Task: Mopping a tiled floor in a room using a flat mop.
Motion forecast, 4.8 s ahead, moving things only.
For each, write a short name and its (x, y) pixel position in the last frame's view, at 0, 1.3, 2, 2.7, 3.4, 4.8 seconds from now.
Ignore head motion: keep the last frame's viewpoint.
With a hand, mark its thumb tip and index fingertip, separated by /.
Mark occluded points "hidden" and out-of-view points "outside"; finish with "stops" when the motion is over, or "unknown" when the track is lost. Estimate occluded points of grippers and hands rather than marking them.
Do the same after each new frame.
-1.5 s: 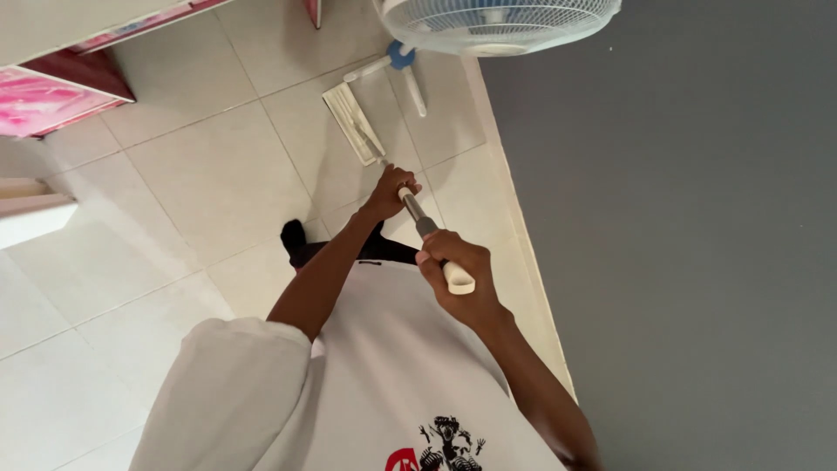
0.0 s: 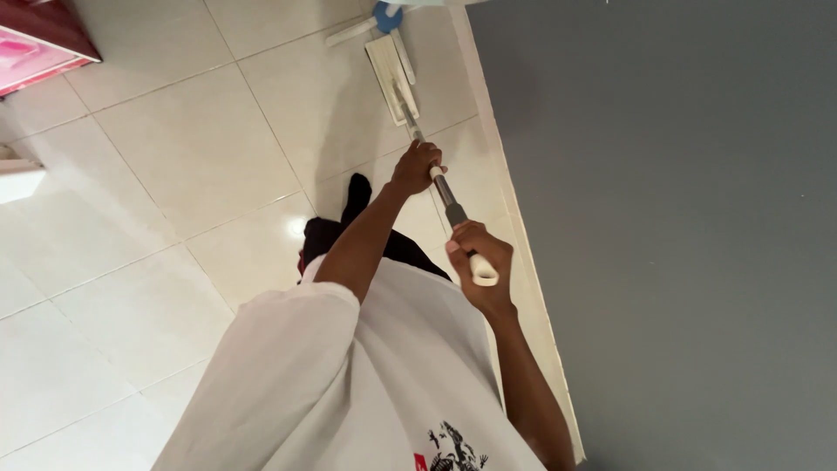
white flat mop with metal handle: (435, 173) (183, 329) (288, 305) (466, 236) (524, 250) (539, 178)
left hand: (449, 168)/(434, 167) (217, 303)/(203, 300) (314, 270)/(306, 276) (467, 226)/(455, 229) (513, 239)/(503, 241) (514, 177)/(506, 172)
right hand: (454, 240)/(462, 262) (197, 391)/(213, 393) (289, 394)/(312, 402) (484, 315)/(498, 333) (558, 321)/(568, 339) (599, 239)/(600, 257)

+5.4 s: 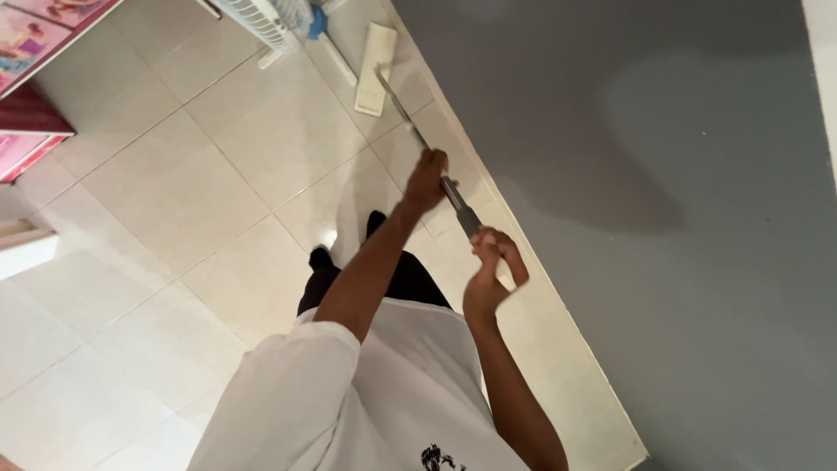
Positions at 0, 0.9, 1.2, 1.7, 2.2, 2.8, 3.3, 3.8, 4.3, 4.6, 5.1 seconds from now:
white flat mop with metal handle: (443, 178) (456, 299) (467, 329) (468, 282) (479, 249) (456, 263) (356, 304) (276, 355) (149, 434) (169, 452) (218, 453)
left hand: (460, 182)/(446, 168) (472, 285)/(464, 286) (480, 312)/(476, 306) (480, 253)/(484, 251) (483, 235)/(483, 234) (464, 249)/(465, 251) (378, 282)/(383, 274) (304, 322)/(305, 317) (194, 383)/(190, 391) (195, 401)/(186, 404) (265, 396)/(251, 395)
right hand: (490, 236)/(477, 260) (489, 391)/(476, 410) (516, 440)/(505, 450) (479, 373)/(481, 383) (493, 328)/(489, 343) (511, 325)/(508, 349) (395, 349)/(401, 372) (292, 397)/(299, 414) outside outside outside

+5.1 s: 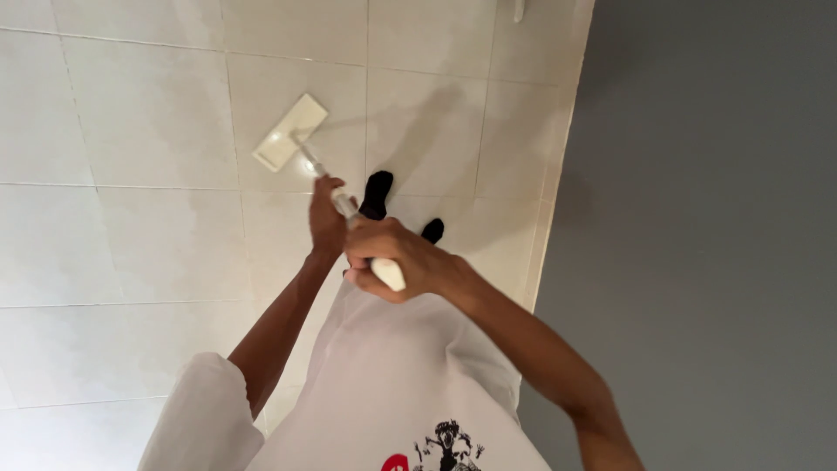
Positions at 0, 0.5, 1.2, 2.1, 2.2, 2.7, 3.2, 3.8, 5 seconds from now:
white flat mop with metal handle: (339, 196) (481, 242) (586, 278) (593, 323) (585, 326) (519, 331) (385, 301) (237, 298) (482, 359)
left hand: (352, 196)/(341, 185) (478, 220)/(465, 230) (570, 265)/(554, 265) (570, 322)/(576, 312) (562, 322)/(568, 316) (516, 326)/(517, 317) (392, 289)/(387, 286) (262, 264)/(252, 267) (489, 325)/(476, 324)
right hand: (349, 270)/(376, 275) (520, 338)/(543, 346) (614, 369)/(631, 385) (665, 403)/(658, 418) (655, 405)/(649, 420) (608, 413)/(606, 432) (460, 359)/(459, 371) (264, 362)/(266, 376) outside

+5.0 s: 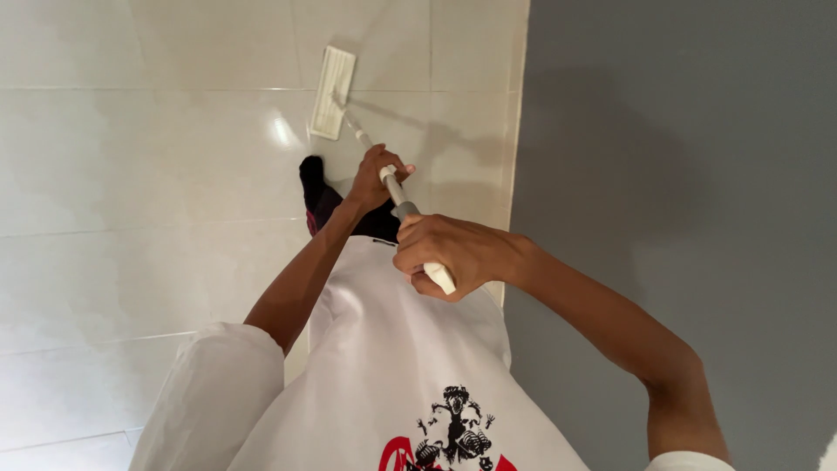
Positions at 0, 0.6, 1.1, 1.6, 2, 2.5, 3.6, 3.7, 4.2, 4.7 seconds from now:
white flat mop with metal handle: (387, 174) (464, 160) (520, 231) (491, 242) (397, 238) (348, 220) (217, 249) (242, 257) (360, 255) (445, 257)
left hand: (417, 169)/(402, 172) (452, 159)/(460, 148) (507, 240)/(511, 219) (486, 243)/(482, 239) (407, 237)/(401, 241) (351, 226)/(350, 228) (219, 252)/(208, 244) (241, 257)/(235, 255) (353, 244)/(345, 254) (432, 248)/(420, 257)
right hand: (409, 277)/(436, 278) (462, 241)/(470, 252) (564, 308)/(561, 319) (575, 308)/(575, 326) (495, 269)/(498, 283) (436, 243)/(441, 256) (264, 300)/(279, 301) (292, 315)/(307, 314) (408, 311)/(423, 309) (491, 313)/(502, 315)

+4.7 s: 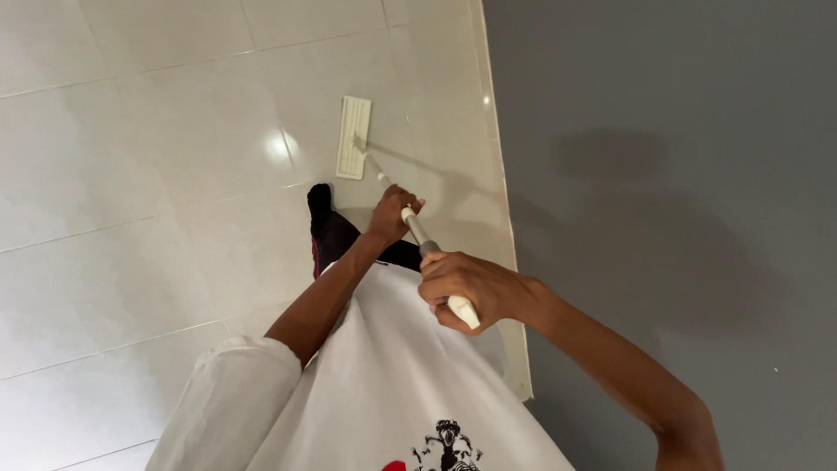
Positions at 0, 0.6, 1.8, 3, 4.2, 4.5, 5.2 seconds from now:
white flat mop with metal handle: (408, 215) (480, 217) (471, 294) (367, 305) (125, 303) (113, 347) (186, 375)
left hand: (424, 202)/(412, 216) (492, 215)/(478, 222) (476, 294)/(479, 286) (392, 293)/(395, 288) (180, 278)/(170, 285) (164, 308)/(159, 323) (255, 341)/(243, 348)
right hand: (433, 307)/(453, 310) (507, 308)/(521, 318) (538, 365)/(539, 379) (423, 366)/(432, 380) (128, 346)/(130, 362) (94, 398)/(98, 408) outside

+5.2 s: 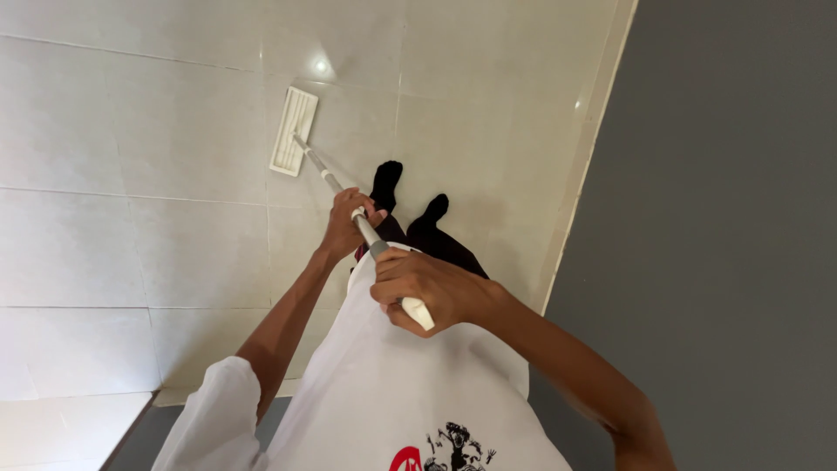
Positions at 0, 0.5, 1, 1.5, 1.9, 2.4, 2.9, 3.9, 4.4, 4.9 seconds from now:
white flat mop with metal handle: (358, 213) (467, 235) (587, 270) (619, 310) (608, 333) (573, 316) (540, 310) (491, 299) (525, 315) (586, 327)
left hand: (388, 215)/(371, 218) (467, 228)/(458, 231) (564, 262)/(556, 260) (593, 307)/(586, 298) (568, 319)/(574, 314) (542, 303)/(548, 300) (515, 297)/(515, 296) (476, 283)/(468, 287) (520, 303)/(514, 301) (569, 318)/(575, 310)
right hand: (384, 302)/(402, 312) (504, 328)/(522, 339) (629, 364)/(643, 378) (653, 396)/(659, 411) (660, 414)/(652, 424) (631, 395)/(626, 408) (561, 398)/(560, 405) (549, 370)/(543, 388) (588, 402)/(576, 418) (632, 400)/(612, 410)

